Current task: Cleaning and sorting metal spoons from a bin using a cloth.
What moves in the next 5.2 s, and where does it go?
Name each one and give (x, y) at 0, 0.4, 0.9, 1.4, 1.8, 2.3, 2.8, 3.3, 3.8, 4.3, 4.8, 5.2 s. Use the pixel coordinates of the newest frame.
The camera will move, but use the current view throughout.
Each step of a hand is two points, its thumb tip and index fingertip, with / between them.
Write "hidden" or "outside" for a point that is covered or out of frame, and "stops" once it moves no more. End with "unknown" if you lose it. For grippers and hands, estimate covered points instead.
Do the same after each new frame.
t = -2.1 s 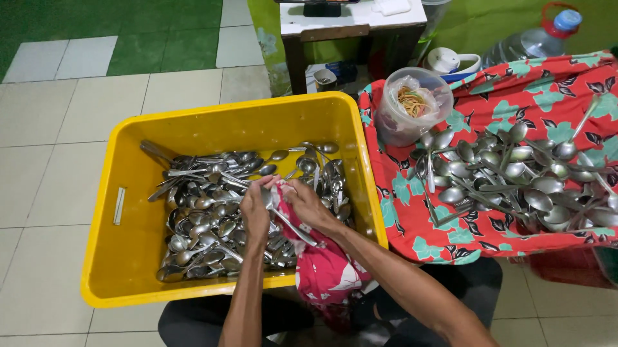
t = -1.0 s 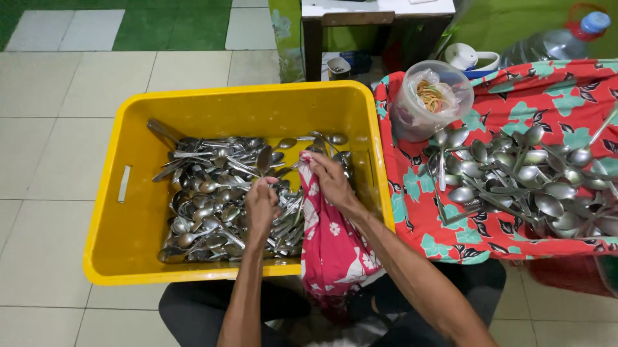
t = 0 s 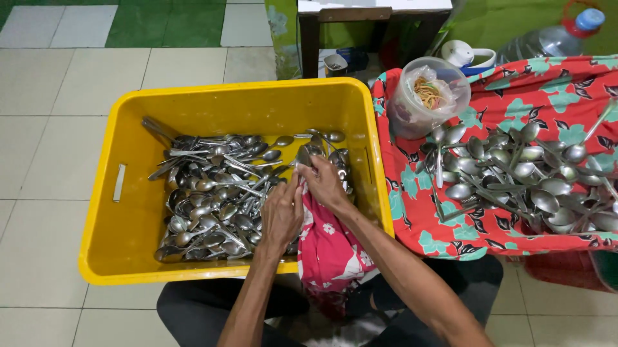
pink floral cloth: (328, 249) (331, 261) (324, 258) (318, 263) (321, 269) (312, 276) (318, 269) (328, 253) (366, 262) (349, 243) (347, 252) (345, 258)
metal spoon: (300, 169) (292, 217) (276, 180) (193, 162) hidden hidden hidden hidden hidden hidden hidden hidden
metal spoon: hidden hidden hidden hidden hidden (310, 148) (308, 153) (267, 177) (267, 152) (282, 166) (293, 181) (291, 183)
left hand: (299, 191)/(299, 178) (269, 175)/(285, 173) (266, 171)/(280, 176) (183, 152)/(199, 150) (348, 122)/(346, 116) (319, 166)/(311, 165) (301, 164)/(301, 165) (260, 205)/(256, 205) (268, 192)/(274, 192) (274, 194)/(279, 198) (283, 194)/(289, 202) (282, 196)/(287, 204)
right hand: (299, 167)/(299, 171) (283, 202)/(284, 208) (279, 198)/(277, 201) (266, 225)/(267, 232) (276, 231)/(273, 232) (273, 238)/(271, 236) (283, 243)/(283, 239) (285, 198)/(282, 196) (401, 217)/(388, 183) (319, 154)/(322, 142) (305, 165)/(307, 165) (302, 169)/(304, 168)

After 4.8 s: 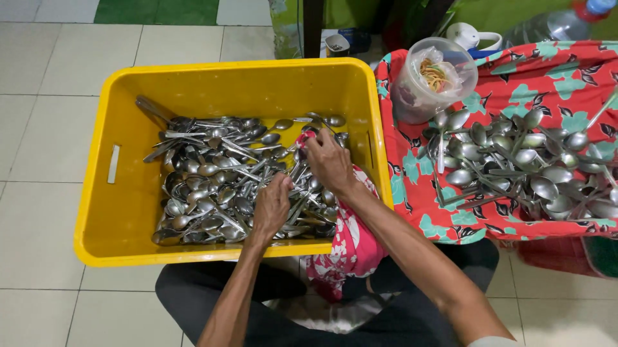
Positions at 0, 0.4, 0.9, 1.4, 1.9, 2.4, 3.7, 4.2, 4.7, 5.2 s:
pink floral cloth: (350, 241) (347, 246) (348, 242) (351, 238) (350, 243) (347, 242) (346, 246) (342, 234) (346, 232) (337, 217)
metal spoon: (296, 169) (294, 170) (298, 163) (298, 156) (291, 173) (297, 164) (298, 146) (274, 134) (288, 138) (288, 132)
left hand: (286, 182)/(292, 190) (285, 183)/(289, 192) (291, 182)/(292, 190) (274, 179)/(284, 184) (279, 179)/(288, 190) (283, 189)/(283, 192) (277, 184)/(287, 191) (270, 179)/(281, 182) (283, 184)/(295, 188) (284, 178)/(295, 183)
right hand: (308, 152)/(310, 152) (305, 156)/(307, 155) (313, 151)/(314, 149) (327, 135)/(327, 130) (300, 160)/(295, 158) (309, 149)/(307, 150) (290, 164)/(291, 165) (309, 152)/(312, 158) (312, 148)/(319, 155) (328, 137)/(324, 137)

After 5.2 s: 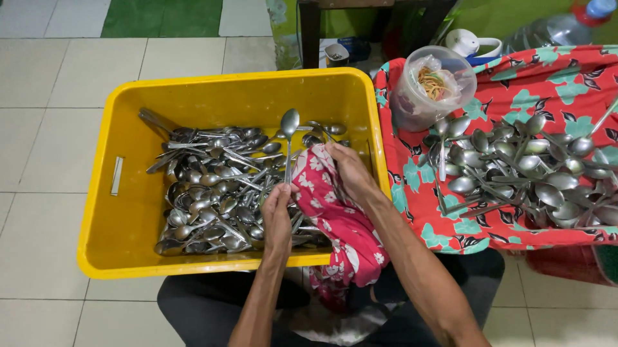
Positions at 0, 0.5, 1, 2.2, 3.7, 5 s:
pink floral cloth: (340, 227) (344, 230) (342, 236) (344, 264) (339, 258) (345, 253)
metal spoon: (289, 143) (294, 145) (324, 130) (296, 147) (258, 161) (292, 166)
left hand: (285, 188)/(297, 193) (295, 193)/(304, 202) (297, 186)/(299, 191) (307, 170)/(307, 160) (259, 158)/(273, 152) (284, 190)/(293, 189)
right hand: (330, 147)/(326, 146) (328, 154)/(319, 152) (314, 155)/(315, 167) (303, 163)/(306, 178) (286, 191)/(294, 204) (297, 172)/(300, 171)

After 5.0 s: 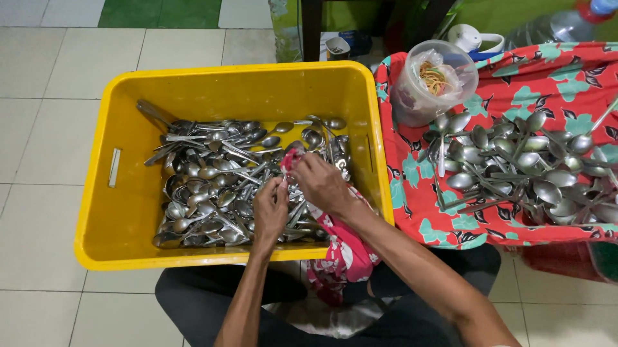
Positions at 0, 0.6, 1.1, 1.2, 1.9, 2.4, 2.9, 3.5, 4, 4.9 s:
pink floral cloth: (343, 249) (340, 235) (337, 261) (338, 265) (333, 264) (344, 215) (344, 214) (346, 227) (346, 231) (344, 236)
metal spoon: (291, 162) (305, 166) (269, 174) (258, 161) hidden hidden hidden hidden hidden hidden
metal spoon: hidden hidden hidden hidden hidden hidden (272, 171) (279, 156) (292, 157) (302, 164)
left hand: (283, 185)/(292, 184) (295, 178)/(300, 188) (251, 166)/(265, 161) (243, 167)/(256, 163) (369, 104)/(366, 92) (273, 167)/(275, 167) (279, 186)/(279, 189) (272, 182)/(268, 176) (280, 184)/(287, 192) (291, 185)/(298, 197)
right hand: (295, 168)/(299, 167) (289, 168)/(298, 177) (282, 206)/(286, 203) (283, 205)/(284, 203) (289, 199)/(294, 197) (351, 135)/(354, 134) (338, 142)/(344, 137) (335, 143)/(339, 140) (317, 146)/(319, 146) (311, 154)/(315, 153)

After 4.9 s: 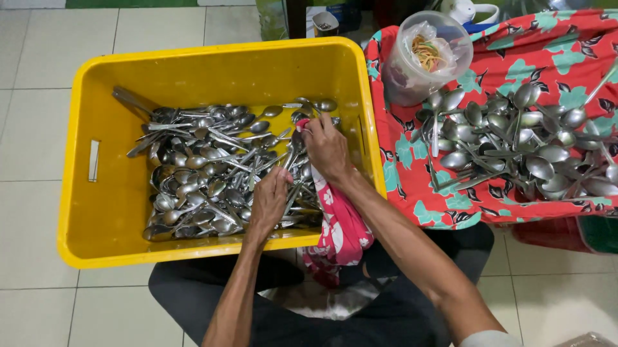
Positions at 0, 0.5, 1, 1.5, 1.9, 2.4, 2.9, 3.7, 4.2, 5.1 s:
pink floral cloth: (338, 224) (338, 213) (336, 215) (334, 214) (334, 215) (338, 235) (333, 243) (333, 245) (337, 232) (338, 235)
metal spoon: (293, 152) (276, 147) (279, 137) (288, 134) (308, 127) (303, 126) (252, 159) (227, 150) (285, 152) (282, 161)
left hand: (281, 175)/(289, 186) (268, 177)/(280, 183) (265, 174)/(279, 177) (287, 176)/(297, 184) (292, 167)/(295, 173) (312, 186)/(307, 183) (232, 134)/(258, 151) (232, 144)/(256, 143) (277, 175)/(291, 177) (278, 180)/(285, 171)
right hand: (302, 141)/(305, 140) (311, 141)/(312, 126) (310, 143)/(318, 144) (304, 147)/(303, 143) (303, 142)/(301, 148) (299, 140)/(299, 156) (271, 182)/(274, 189) (282, 176)/(279, 193) (287, 162)/(291, 164) (284, 160)/(284, 160)

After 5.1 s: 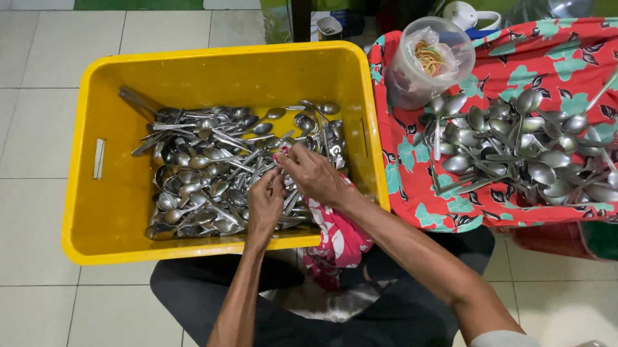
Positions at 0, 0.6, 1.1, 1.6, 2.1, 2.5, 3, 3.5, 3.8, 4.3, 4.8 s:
pink floral cloth: (338, 236) (335, 229) (330, 224) (333, 232) (332, 217) (326, 212) (336, 194) (335, 311) (330, 242) (372, 300) (322, 199)
metal spoon: (282, 162) (290, 155) (289, 152) (286, 157) (292, 154) (269, 151) (277, 177) (355, 242) (273, 160) (367, 258) (270, 149)
left hand: (278, 181)/(285, 172) (280, 179)/(291, 174) (286, 179)/(287, 169) (281, 178)/(292, 184) (285, 177)/(299, 185) (276, 174)/(290, 185) (309, 208)/(293, 218) (333, 313)/(294, 313) (308, 218)/(278, 228) (351, 305)/(354, 273) (277, 178)/(288, 188)
right hand: (284, 161)/(284, 162) (302, 145)/(296, 142) (291, 144)/(287, 141) (298, 145)/(293, 140) (315, 132)/(318, 137) (302, 147)/(297, 137) (344, 114)/(339, 117) (393, 320)/(310, 275) (325, 253)/(325, 231) (425, 330)/(354, 295) (317, 135)/(306, 147)

